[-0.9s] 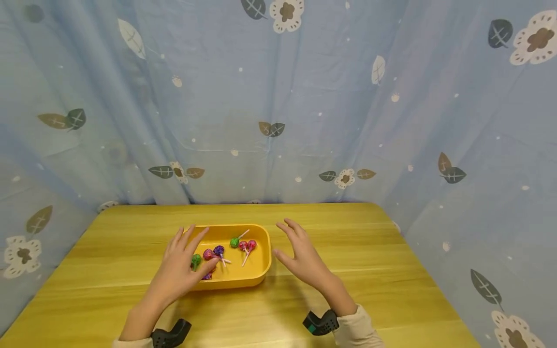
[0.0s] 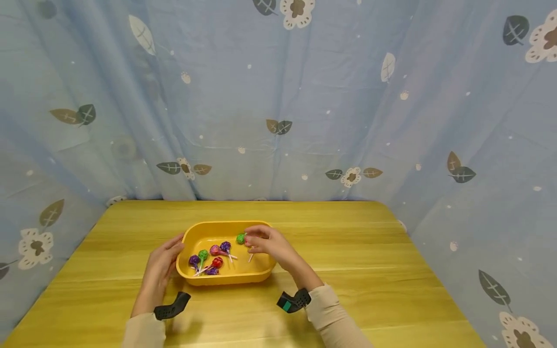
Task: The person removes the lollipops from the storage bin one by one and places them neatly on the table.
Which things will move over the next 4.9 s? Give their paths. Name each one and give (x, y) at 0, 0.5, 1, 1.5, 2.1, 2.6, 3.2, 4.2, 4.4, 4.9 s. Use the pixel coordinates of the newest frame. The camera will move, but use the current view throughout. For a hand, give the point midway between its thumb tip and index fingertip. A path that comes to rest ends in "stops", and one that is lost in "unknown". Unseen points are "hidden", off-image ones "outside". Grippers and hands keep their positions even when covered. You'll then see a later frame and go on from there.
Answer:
purple lollipop: (226, 247) (226, 247) (226, 247) (224, 245) (232, 237) (257, 222) (285, 221) (298, 233) stops
right hand: (243, 236) (227, 236) (221, 241) (218, 248) (227, 239) (252, 221) (280, 219) (293, 233) stops

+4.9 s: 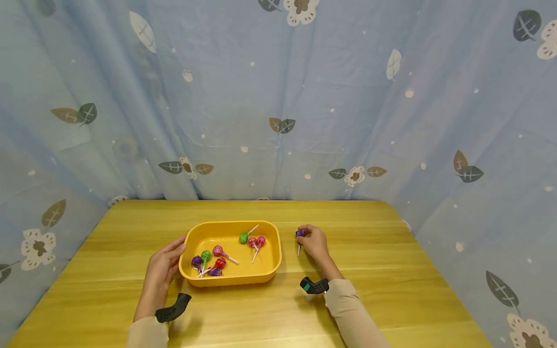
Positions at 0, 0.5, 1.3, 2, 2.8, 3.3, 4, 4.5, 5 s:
pink lollipop: (218, 251) (218, 251) (218, 251) (218, 251) (218, 251) (218, 251) (218, 253) (223, 250) (228, 244)
right hand: (295, 234) (296, 232) (292, 227) (259, 225) (223, 239) (214, 246) (213, 254) (217, 252) (223, 245)

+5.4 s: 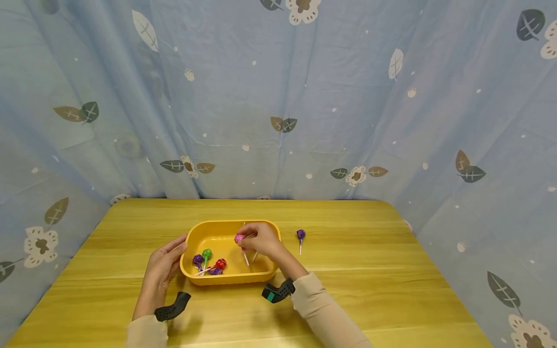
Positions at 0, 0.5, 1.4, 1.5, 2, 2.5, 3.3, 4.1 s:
pink lollipop: (239, 240) (251, 237) (286, 225) (292, 222) (309, 222) (310, 229) (310, 234) (310, 235)
right hand: (234, 240) (245, 237) (283, 223) (288, 220) (305, 220) (306, 227) (306, 234) (306, 233)

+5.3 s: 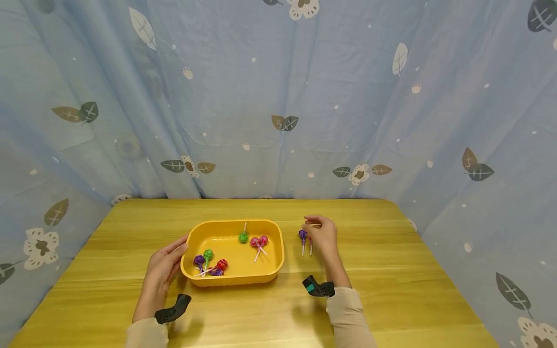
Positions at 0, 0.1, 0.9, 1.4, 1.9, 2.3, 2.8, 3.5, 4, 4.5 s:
red lollipop: (222, 265) (222, 265) (222, 265) (222, 265) (220, 265) (221, 264) (229, 255) (257, 235) (289, 226) (306, 229)
right hand: (300, 222) (294, 221) (236, 238) (217, 255) (215, 265) (216, 265) (225, 254) (254, 233) (287, 223) (305, 226)

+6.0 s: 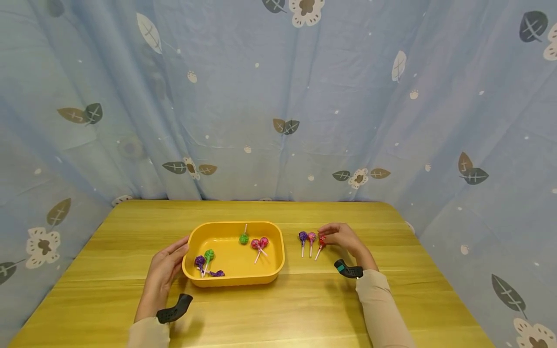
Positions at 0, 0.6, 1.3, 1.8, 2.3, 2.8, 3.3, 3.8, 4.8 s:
right hand: (319, 236) (316, 234) (320, 226) (296, 223) (258, 229) (221, 240) (209, 243) (207, 248) (211, 250)

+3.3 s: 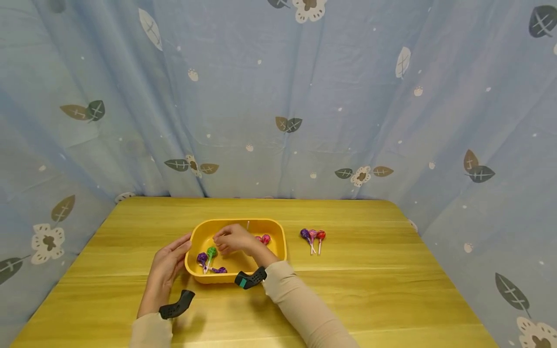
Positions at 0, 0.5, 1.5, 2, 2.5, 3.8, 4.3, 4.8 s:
green lollipop: (211, 253) (211, 253) (216, 248) (235, 239) (252, 232) (299, 224) (315, 223) (328, 227)
right hand: (211, 241) (209, 245) (212, 247) (230, 237) (247, 229) (298, 220) (315, 219) (327, 223)

